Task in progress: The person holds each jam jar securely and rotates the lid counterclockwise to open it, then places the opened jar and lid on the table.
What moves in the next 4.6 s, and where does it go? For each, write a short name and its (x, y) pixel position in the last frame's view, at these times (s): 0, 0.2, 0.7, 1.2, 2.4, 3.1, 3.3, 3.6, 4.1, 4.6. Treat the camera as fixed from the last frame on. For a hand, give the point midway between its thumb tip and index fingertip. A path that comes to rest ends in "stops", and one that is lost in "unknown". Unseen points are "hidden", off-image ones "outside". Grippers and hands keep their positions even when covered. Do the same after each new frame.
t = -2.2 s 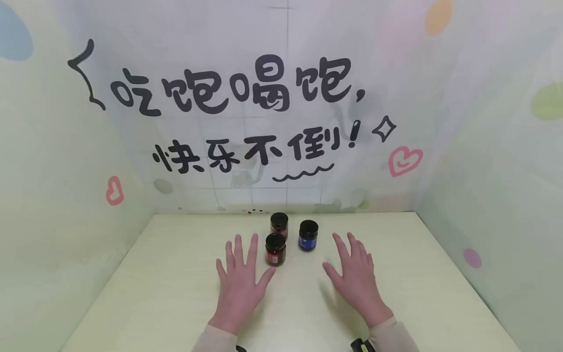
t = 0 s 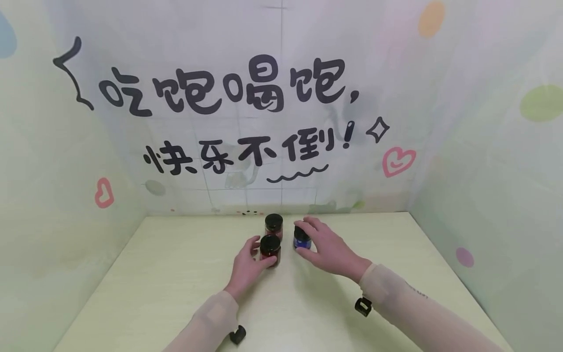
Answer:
pink-label jam jar: (270, 253) (268, 253) (268, 253) (267, 254) (268, 257) (270, 258) (272, 260) (275, 261) (278, 263) (279, 264)
black jar lid with white inside: (270, 242) (270, 243) (269, 244) (270, 246) (275, 249) (277, 250) (279, 251) (283, 253) (286, 255) (289, 256)
left hand: (260, 245) (264, 247) (265, 248) (264, 251) (265, 253) (267, 256) (269, 257) (272, 259) (278, 262) (279, 265)
right hand: (288, 236) (289, 237) (287, 238) (287, 238) (281, 236) (279, 236) (279, 238) (277, 241) (276, 245) (275, 254)

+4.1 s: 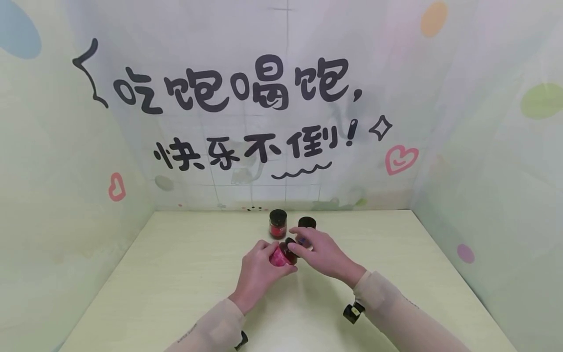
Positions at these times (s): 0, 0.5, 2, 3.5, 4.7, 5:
left hand: (282, 255) (283, 258) (283, 266) (280, 266) stops
right hand: (281, 238) (279, 247) (280, 254) (278, 254) stops

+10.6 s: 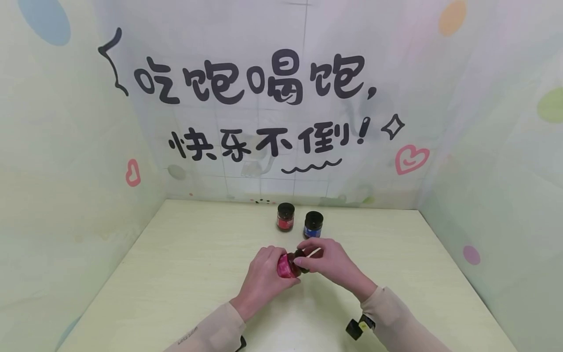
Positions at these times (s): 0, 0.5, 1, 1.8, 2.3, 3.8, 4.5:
pink-label jam jar: (289, 264) (288, 264) (288, 264) (285, 263) (287, 263) (269, 255) (250, 244)
black jar lid with white inside: (301, 258) (301, 258) (303, 257) (305, 255) (309, 252) (346, 245) (364, 248)
left hand: (286, 268) (286, 266) (286, 266) (283, 265) (283, 265) (266, 255) (246, 244)
right hand: (288, 255) (288, 254) (290, 253) (294, 251) (297, 249) (339, 243) (358, 248)

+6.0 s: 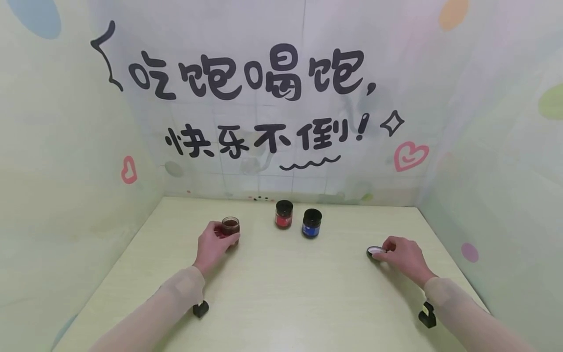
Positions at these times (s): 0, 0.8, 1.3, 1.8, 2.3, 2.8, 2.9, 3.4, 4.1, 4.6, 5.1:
left hand: (226, 231) (220, 232) (217, 227) (224, 215) (248, 211) (260, 211) (262, 212) (270, 213) (278, 214) stops
right hand: (372, 255) (371, 253) (366, 252) (360, 234) (345, 215) (336, 210) (333, 209) (320, 205) (320, 204) (315, 208) (307, 209)

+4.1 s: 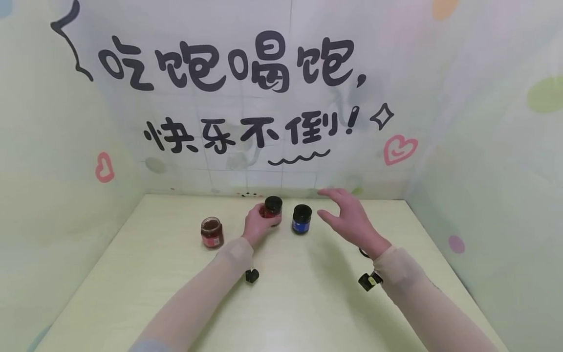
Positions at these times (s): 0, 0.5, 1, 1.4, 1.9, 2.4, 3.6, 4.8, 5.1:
red-label jam jar: (271, 212) (269, 213) (271, 211) (274, 216) (272, 223) (274, 231) (273, 243) (270, 249) (270, 250)
black jar lid: (274, 203) (271, 204) (275, 203) (279, 208) (282, 216) (287, 224) (288, 235) (282, 240) (282, 241)
left hand: (266, 211) (266, 212) (268, 212) (268, 215) (269, 223) (273, 232) (272, 245) (270, 252) (271, 253)
right hand: (310, 202) (305, 205) (297, 207) (290, 208) (283, 210) (279, 214) (272, 234) (267, 242) (267, 242)

